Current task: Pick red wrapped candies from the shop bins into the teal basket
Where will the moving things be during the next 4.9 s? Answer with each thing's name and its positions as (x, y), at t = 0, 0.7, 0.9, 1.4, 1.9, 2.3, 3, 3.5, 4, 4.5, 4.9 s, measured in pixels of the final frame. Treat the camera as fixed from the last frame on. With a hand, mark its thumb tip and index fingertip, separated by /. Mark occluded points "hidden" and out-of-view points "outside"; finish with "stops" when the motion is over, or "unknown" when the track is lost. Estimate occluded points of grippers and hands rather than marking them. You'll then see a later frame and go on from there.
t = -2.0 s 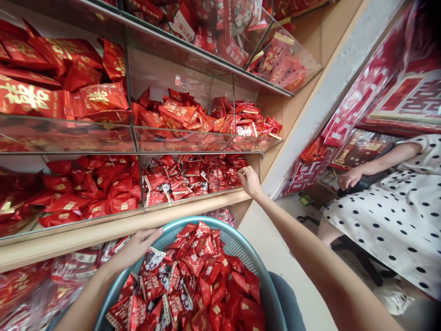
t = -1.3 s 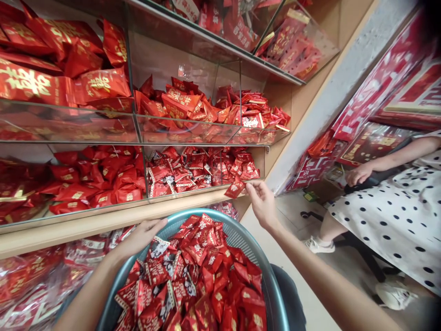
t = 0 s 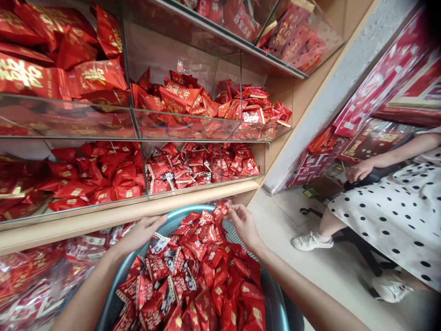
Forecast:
teal plastic basket: (193, 278) (193, 276) (193, 276) (193, 276) (193, 276) (192, 273) (195, 265) (197, 262) (196, 270) (191, 272) (190, 271)
red wrapped candy: hidden hidden hidden hidden hidden hidden hidden hidden (249, 164) (213, 208) (210, 209)
right hand: (229, 207)/(229, 211) (229, 213)/(228, 216) (229, 214)/(231, 218) (229, 219)/(234, 222) (224, 228)/(224, 234) (239, 204)/(237, 209) (238, 157)/(234, 155) (239, 158)/(237, 159) (250, 167)/(249, 168) (224, 210)/(227, 210) (224, 210)/(226, 211)

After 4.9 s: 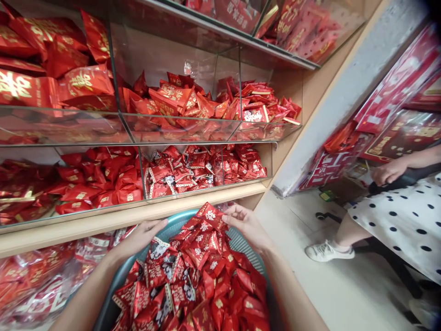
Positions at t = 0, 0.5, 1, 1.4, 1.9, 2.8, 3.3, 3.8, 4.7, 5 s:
red wrapped candy: (210, 215) (204, 223) (194, 226) stops
red wrapped candy: hidden hidden hidden hidden hidden hidden hidden hidden (234, 202) (221, 226)
right hand: (224, 218)/(226, 218) (214, 219)/(211, 217) (206, 225)/(199, 224) (207, 226)/(199, 225) (206, 225)/(201, 224) (210, 217)/(208, 219) (235, 165)/(230, 161) unknown

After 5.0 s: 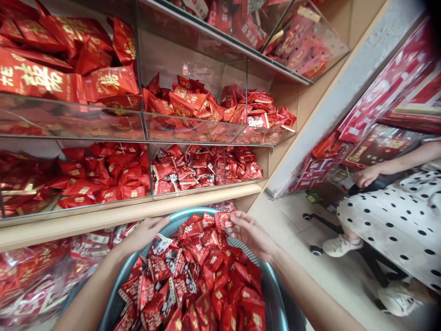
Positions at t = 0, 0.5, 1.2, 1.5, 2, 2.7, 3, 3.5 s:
red wrapped candy: (224, 221) (217, 225) (213, 224) stops
right hand: (232, 218)/(232, 218) (230, 243)/(220, 243) (220, 261)/(216, 263) (225, 245)/(223, 244) (221, 251)/(220, 244) (245, 247)/(237, 240) (242, 243)/(231, 236) (238, 240)/(227, 236)

